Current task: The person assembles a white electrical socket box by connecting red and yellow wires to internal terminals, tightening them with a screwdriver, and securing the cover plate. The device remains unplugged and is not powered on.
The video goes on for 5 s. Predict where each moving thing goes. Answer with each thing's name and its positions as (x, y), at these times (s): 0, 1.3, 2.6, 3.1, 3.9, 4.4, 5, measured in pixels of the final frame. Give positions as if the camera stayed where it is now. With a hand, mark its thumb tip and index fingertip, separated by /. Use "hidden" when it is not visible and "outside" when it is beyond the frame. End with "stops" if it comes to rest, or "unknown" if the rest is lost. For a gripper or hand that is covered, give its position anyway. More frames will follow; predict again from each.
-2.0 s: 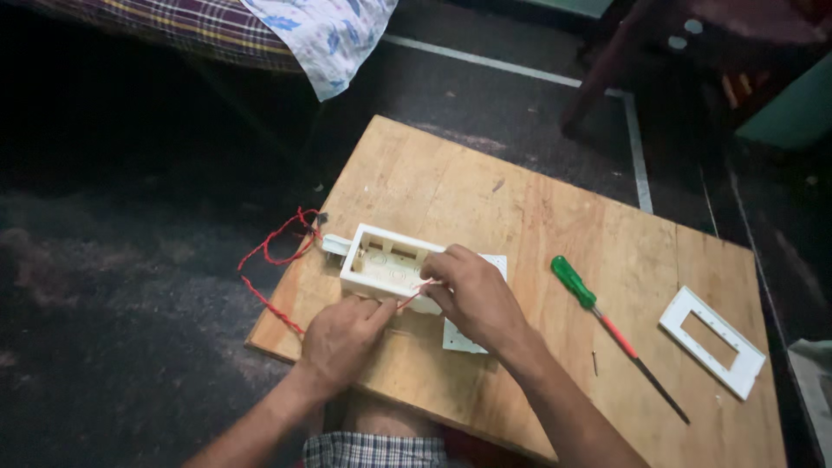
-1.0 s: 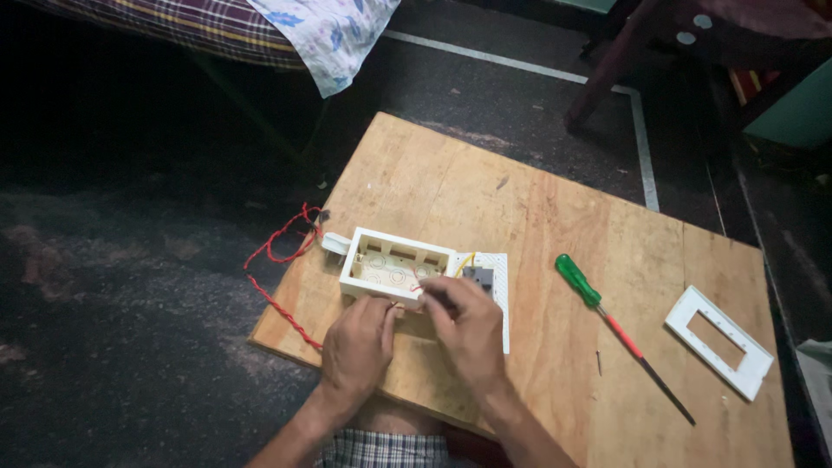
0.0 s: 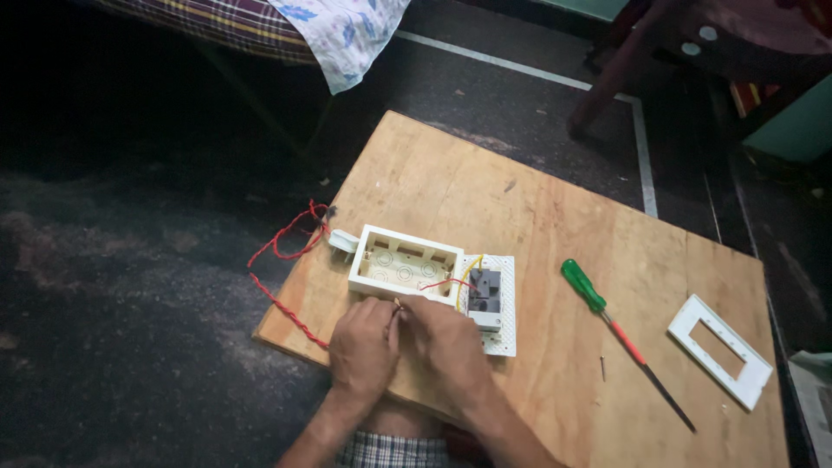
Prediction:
white plastic mounting box: (407, 268) (407, 255) (457, 230) (460, 235) (452, 226) (453, 231) (463, 231)
red twisted cord with white plug: (268, 294) (265, 291) (350, 256) (348, 249) (351, 241) (351, 244) (361, 233)
left hand: (398, 313)/(393, 313) (394, 298)/(386, 300) (430, 253)/(438, 233) (421, 241)/(429, 223) (417, 233)/(426, 227) (421, 235)/(429, 232) (435, 253)/(444, 211)
right hand: (407, 321)/(401, 298) (412, 314)/(405, 290) (458, 231)/(446, 232) (444, 239)/(440, 226) (437, 228)/(438, 218) (443, 222)/(447, 227) (514, 208)/(514, 210)

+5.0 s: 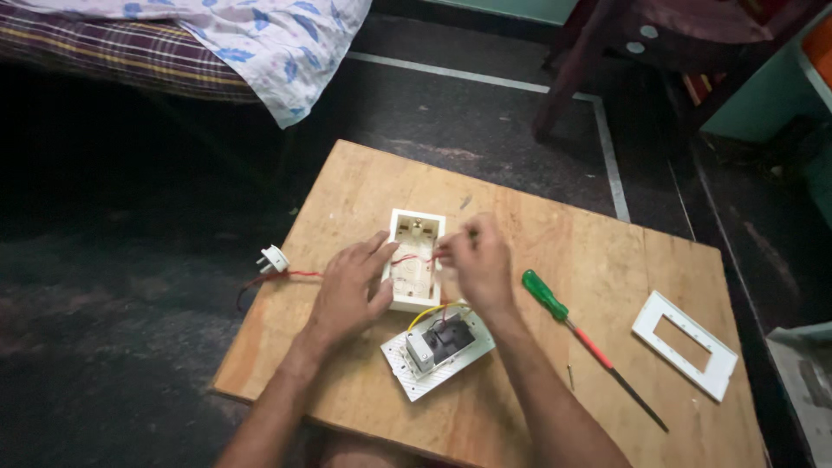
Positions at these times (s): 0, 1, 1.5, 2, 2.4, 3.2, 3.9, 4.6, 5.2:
red twisted cord with white plug: (312, 274) (380, 273) (380, 279) (381, 279) (383, 280) (380, 279) (380, 280) (378, 278) (369, 279)
white socket plate with terminals and wires: (437, 347) (472, 345) (467, 344) (473, 338) (472, 338) (460, 344) (458, 346) (452, 337) (445, 337)
left hand: (388, 285)/(393, 242) (457, 371)/(440, 313) (461, 375)/(439, 318) (465, 365)/(474, 346) (457, 365)/(460, 360) (447, 362)/(432, 315) (452, 365)/(442, 310) (453, 366)/(438, 303) (450, 364)/(435, 306)
right hand: (462, 231)/(462, 233) (505, 318)/(501, 311) (487, 353)/(488, 341) (483, 356)/(483, 346) (485, 365)/(481, 354) (483, 370)/(477, 355) (476, 348)/(475, 337) (475, 335)/(471, 320) (462, 344)/(462, 331)

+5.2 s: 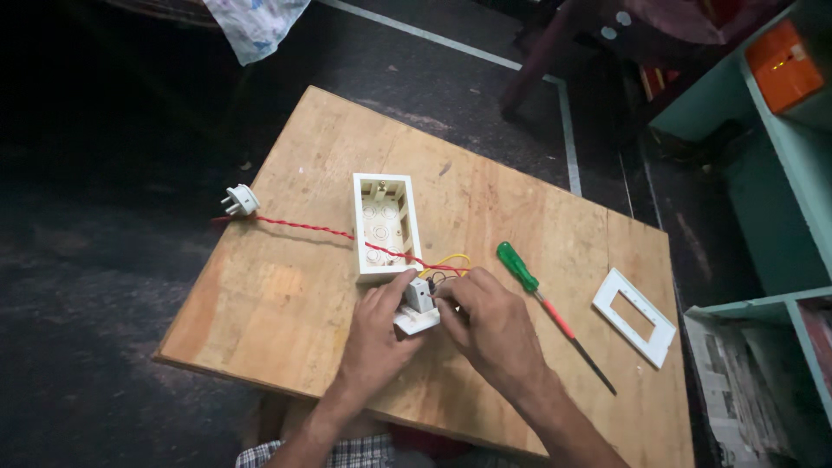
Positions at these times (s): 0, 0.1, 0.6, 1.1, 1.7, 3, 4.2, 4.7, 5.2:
white socket plate with terminals and wires: (422, 300) (422, 300) (421, 302) (429, 302) (444, 297) stops
left hand: (424, 328)/(413, 268) (423, 328)/(414, 270) (424, 330)/(413, 271) (418, 329)/(418, 279) (415, 319)/(417, 285) (421, 324)/(417, 292) stops
right hand: (442, 308)/(444, 294) (441, 309)/(443, 295) (435, 310)/(442, 303) (434, 317)/(439, 306) (435, 329)/(438, 316) (432, 326)/(451, 329) (433, 323)/(451, 325) (436, 320)/(453, 318) (439, 325)/(446, 311)

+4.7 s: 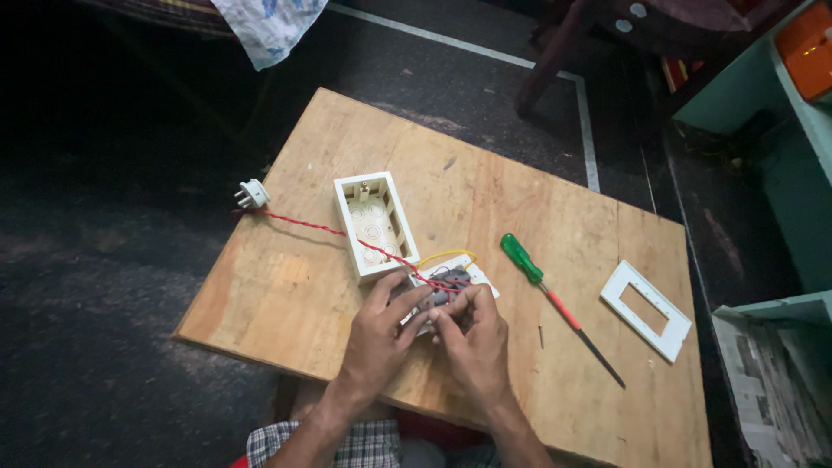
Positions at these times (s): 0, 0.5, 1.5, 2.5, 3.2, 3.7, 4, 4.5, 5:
green-handled screwdriver: (556, 303) (556, 303) (556, 303) (556, 290) (506, 209) (496, 209) (494, 209) (497, 207) (486, 204)
left hand: (427, 313)/(426, 285) (421, 313)/(424, 283) (429, 327)/(437, 303) stops
right hand: (436, 310)/(454, 308) (440, 315)/(447, 301) (445, 315)/(463, 293) (548, 275)/(553, 272) (505, 207)/(502, 196) (487, 208)/(496, 202) (487, 207)/(494, 200) (491, 208)/(496, 201) (476, 225)/(475, 199)

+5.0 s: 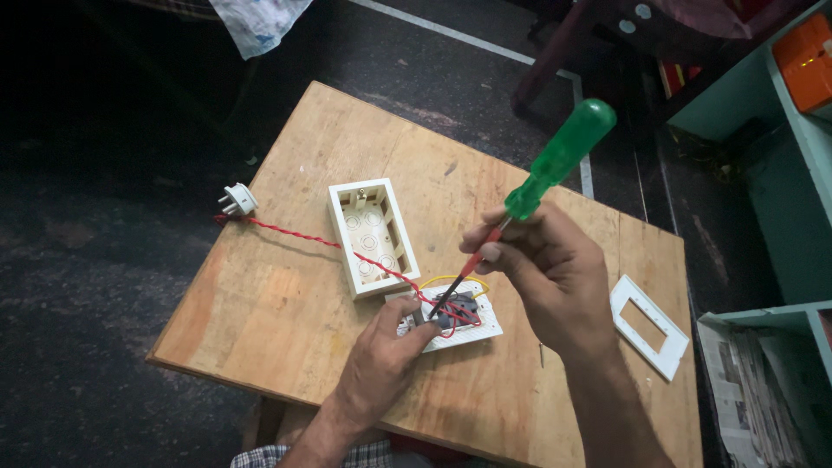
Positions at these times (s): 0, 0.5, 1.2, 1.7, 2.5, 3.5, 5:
green-handled screwdriver: (501, 227) (497, 226) (488, 234) (496, 244) (496, 243) (497, 238) (491, 256)
right hand: (489, 250)/(488, 222) (470, 248)/(474, 239) (466, 271)/(461, 251) (467, 273)/(475, 260) (462, 281)/(465, 270) (473, 279)/(463, 257) (451, 289)/(454, 274)

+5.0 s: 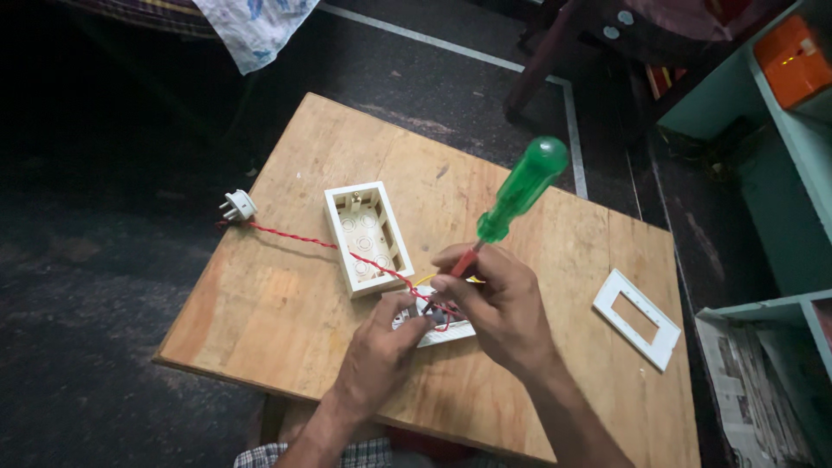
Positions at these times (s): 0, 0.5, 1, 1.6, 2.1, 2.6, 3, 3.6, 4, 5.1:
green-handled screwdriver: (477, 247) (467, 250) (623, 280) (602, 328) (570, 308) (541, 304) (525, 322) (514, 365) (514, 352) (507, 380)
left hand: (417, 334)/(430, 318) (410, 342)/(432, 320) (421, 332)/(413, 301) (424, 336)/(407, 287) (423, 342)/(414, 296) (422, 341)/(414, 295) (420, 343)/(419, 300) stops
right hand: (441, 281)/(443, 267) (429, 283)/(447, 281) (565, 253)/(577, 227) (816, 314)/(657, 277) (771, 309)/(646, 282) (706, 285)/(602, 289) (681, 302)/(591, 321) (592, 396)/(582, 364) (566, 380)/(613, 351) (558, 408)/(591, 375)

